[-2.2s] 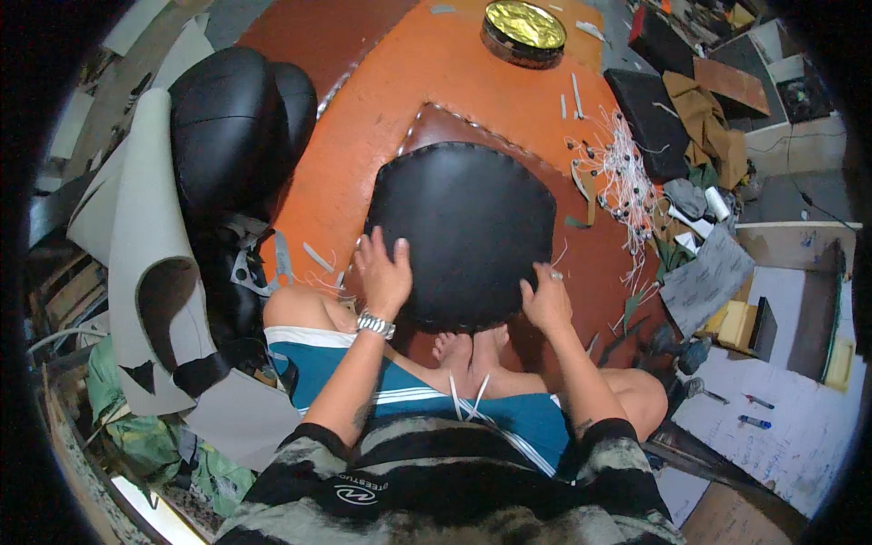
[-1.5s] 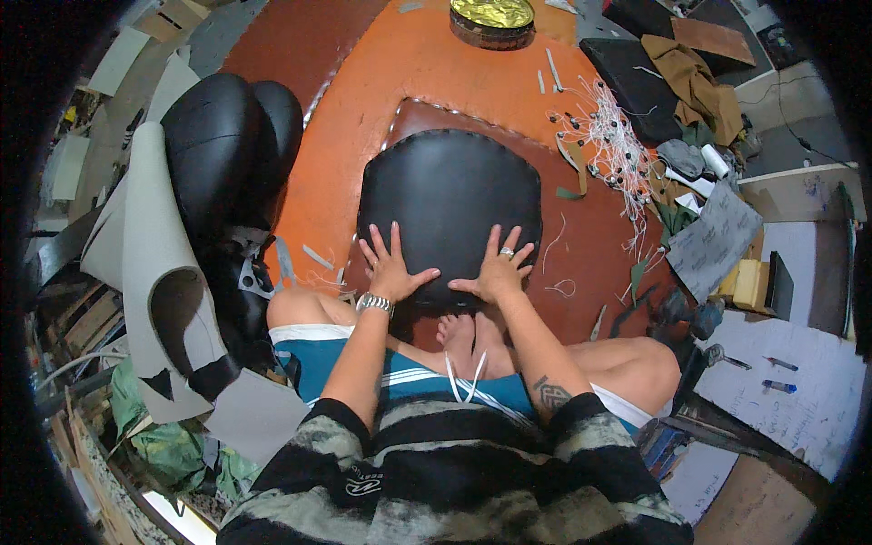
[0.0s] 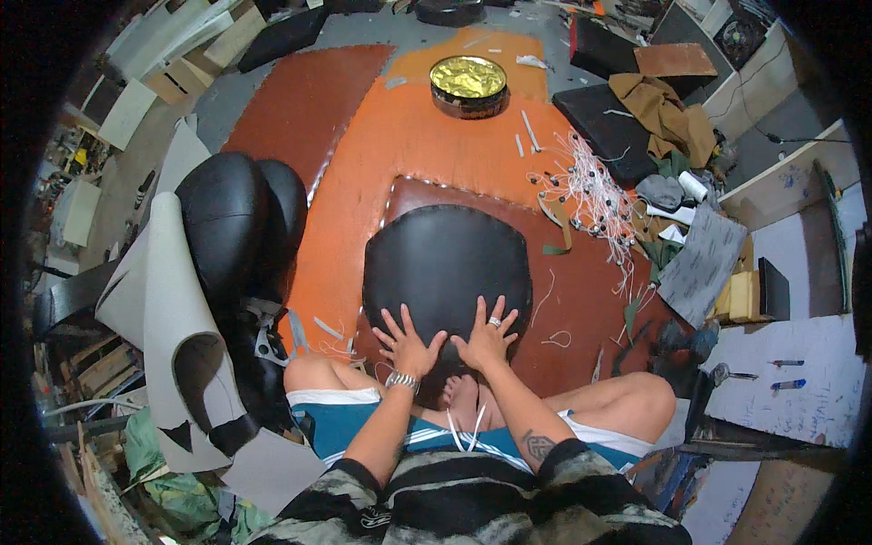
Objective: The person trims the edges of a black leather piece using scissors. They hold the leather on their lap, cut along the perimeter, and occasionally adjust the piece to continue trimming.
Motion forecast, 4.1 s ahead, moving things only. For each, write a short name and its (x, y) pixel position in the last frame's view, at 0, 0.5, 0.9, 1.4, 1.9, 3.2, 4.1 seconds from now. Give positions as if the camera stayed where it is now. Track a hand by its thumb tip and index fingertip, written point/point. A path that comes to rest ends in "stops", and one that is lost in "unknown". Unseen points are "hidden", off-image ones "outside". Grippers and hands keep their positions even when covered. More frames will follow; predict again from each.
black leather cushion: (447, 282) (450, 289) (452, 289) (447, 261) (465, 266) (460, 284) (448, 301)
large metal scissors: hidden hidden hidden hidden hidden (566, 324) (646, 330)
left hand: (439, 334)/(401, 307) (368, 287)/(366, 285) (370, 289)/(376, 295) (386, 290)/(372, 280) (464, 322)/(446, 260) (461, 352)/(464, 304) (442, 361)/(454, 323)
right hand: (456, 338)/(486, 300) (511, 267)/(533, 267) (522, 280)/(532, 283) (522, 262)/(546, 246) (574, 313)/(589, 323) (566, 339)/(577, 340) (655, 375)/(666, 340)

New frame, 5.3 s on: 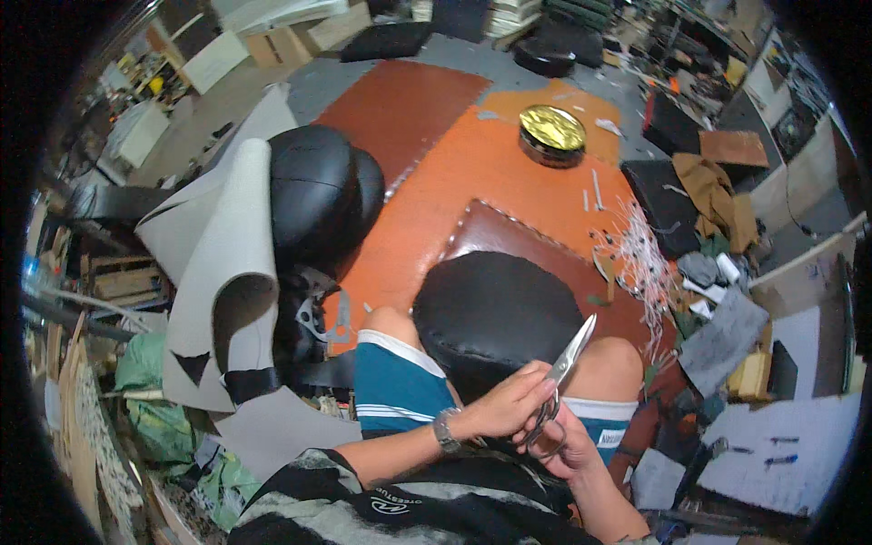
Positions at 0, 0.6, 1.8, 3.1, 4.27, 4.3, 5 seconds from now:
large metal scissors: (557, 377) (542, 414) (525, 414) (525, 409) (513, 406) (513, 406) (522, 396)
left hand: (552, 385)/(559, 381) (497, 382)/(508, 343) (503, 365)/(505, 346) (503, 364)/(505, 348) (499, 363)/(502, 349) (499, 363)/(502, 350) (501, 354)/(500, 340)
right hand: (556, 416)/(531, 392) (536, 421)/(518, 438) (523, 406)/(503, 430) (521, 398)/(508, 441) (499, 399)/(497, 423) (499, 402)/(497, 424) (511, 387)/(512, 427)

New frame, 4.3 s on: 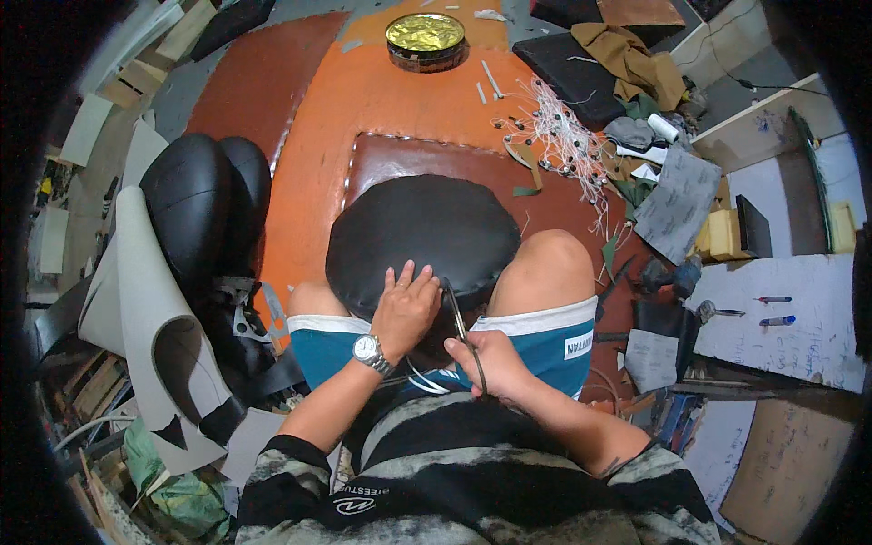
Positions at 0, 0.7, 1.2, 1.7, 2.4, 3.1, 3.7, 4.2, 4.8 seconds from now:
large metal scissors: (463, 337) (466, 324) (459, 316) (457, 345) (453, 337) (451, 340) (441, 320) (438, 326) (504, 304)
left hand: (434, 292)/(432, 277) (433, 283)/(427, 267) (429, 280)/(424, 271) (428, 262)/(419, 260) (418, 316)/(425, 280) (421, 315)/(415, 265) (419, 312)/(383, 245) unknown
right hand: (444, 338)/(455, 360) (450, 319)/(469, 360) (441, 311)/(456, 346) (447, 348)/(451, 378) (438, 338)/(436, 365) (428, 344)/(442, 374) (415, 317)/(432, 342) (414, 324)/(425, 342) (492, 321)/(500, 298)

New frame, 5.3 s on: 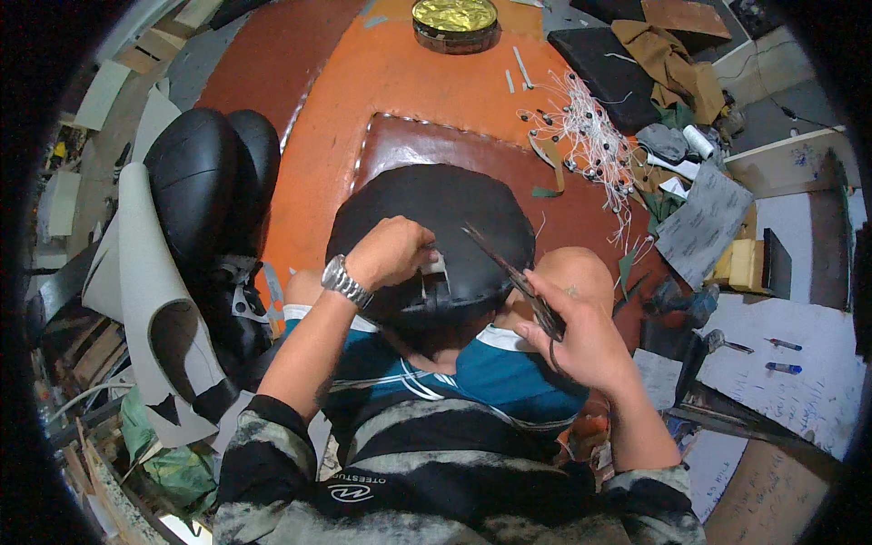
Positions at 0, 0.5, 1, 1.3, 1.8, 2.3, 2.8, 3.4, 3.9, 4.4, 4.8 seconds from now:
large metal scissors: (523, 283) (491, 272) (559, 262) (542, 296) (502, 291) (493, 283) (490, 283) (493, 285) (496, 286) stops
small gray-backed leather scrap: (435, 264) (425, 263) (425, 273) (429, 259) (425, 262) (423, 246) (369, 237) (271, 106) stops
left hand: (431, 260)/(425, 251) (425, 249)/(416, 241) (428, 271)/(421, 260) (434, 277)/(425, 258) (429, 285)/(435, 273) (426, 284)/(429, 270) (377, 258)/(364, 235) (420, 278)/(419, 241) (425, 283)/(424, 254) (436, 334)/(433, 299) (440, 311)/(431, 297)
right hand: (525, 330)/(532, 276) (507, 310)/(502, 252) (540, 307)/(553, 261) (520, 312)/(532, 270) (479, 306)/(492, 286) (472, 301)/(488, 282) (469, 299)/(494, 280) (470, 301)/(494, 281) (472, 302)/(487, 283) (471, 304)/(489, 281) (477, 306)/(492, 271)

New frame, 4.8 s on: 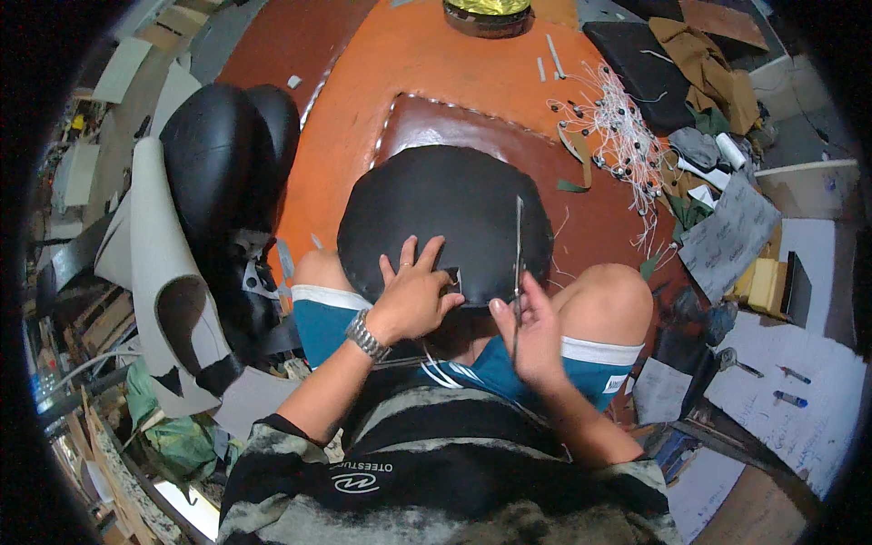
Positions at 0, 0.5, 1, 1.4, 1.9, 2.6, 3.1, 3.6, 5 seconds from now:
black leather cushion: (444, 229) (437, 233) (428, 233) (433, 232) (430, 232) (427, 233) (430, 233) (432, 232) (448, 234)
large metal scissors: (518, 279) (495, 240) (469, 268) (479, 232) (451, 256) (435, 275) hidden hidden (557, 251)
left hand: (453, 302)/(445, 286) (446, 297)/(442, 289) (446, 299)/(445, 289) (430, 300)/(436, 279) (423, 295)/(431, 279) (425, 294)/(433, 278) (425, 293)/(435, 273) (427, 290)/(435, 275) (454, 315)/(458, 289)
right hand: (491, 301)/(510, 265) (526, 222)/(524, 216) (501, 250)/(506, 249) (498, 206)/(506, 200) (478, 231)/(473, 223) (459, 249)/(463, 243) (452, 267)/(456, 262) (451, 266)/(459, 260) (550, 288)/(583, 252)

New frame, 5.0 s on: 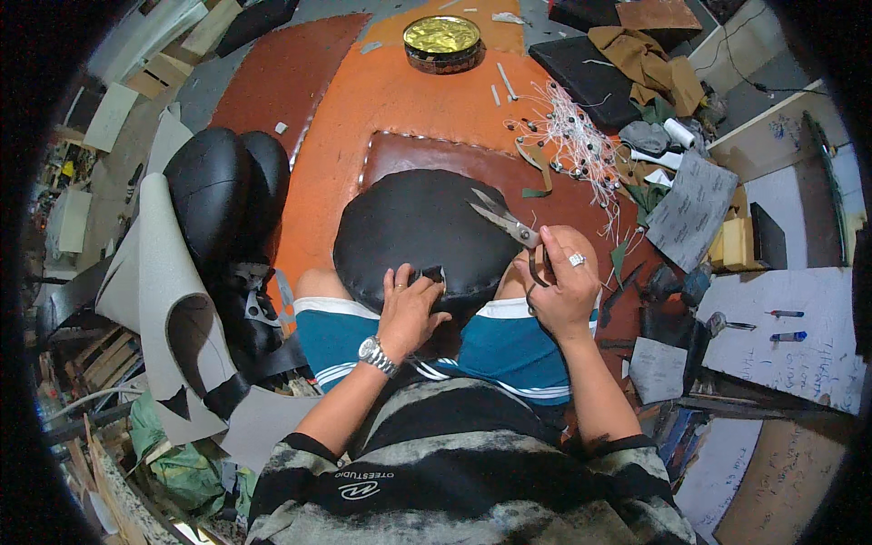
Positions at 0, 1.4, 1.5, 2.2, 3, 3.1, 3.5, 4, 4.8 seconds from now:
black leather cushion: (428, 241) (418, 186) (417, 185) (421, 196) (409, 197) (408, 202) (404, 244) stops
large metal scissors: (519, 233) (562, 245) (564, 244) (554, 241) hidden hidden hidden hidden hidden
left hand: (442, 315)/(442, 290) (424, 214)/(388, 142) (423, 213)/(387, 142) (426, 236)/(422, 200) (407, 227)/(370, 164) (401, 233)/(361, 176) (379, 301)/(368, 252) (379, 304)/(365, 255) (382, 298)/(390, 276)
right hand: (520, 268)/(540, 228) (534, 260)/(578, 230) (536, 261)/(580, 230) (533, 260)/(570, 226) (596, 304)/(596, 307) (595, 315)/(596, 316) (607, 329)/(599, 332) (589, 342)/(584, 345) (589, 343)/(586, 344)

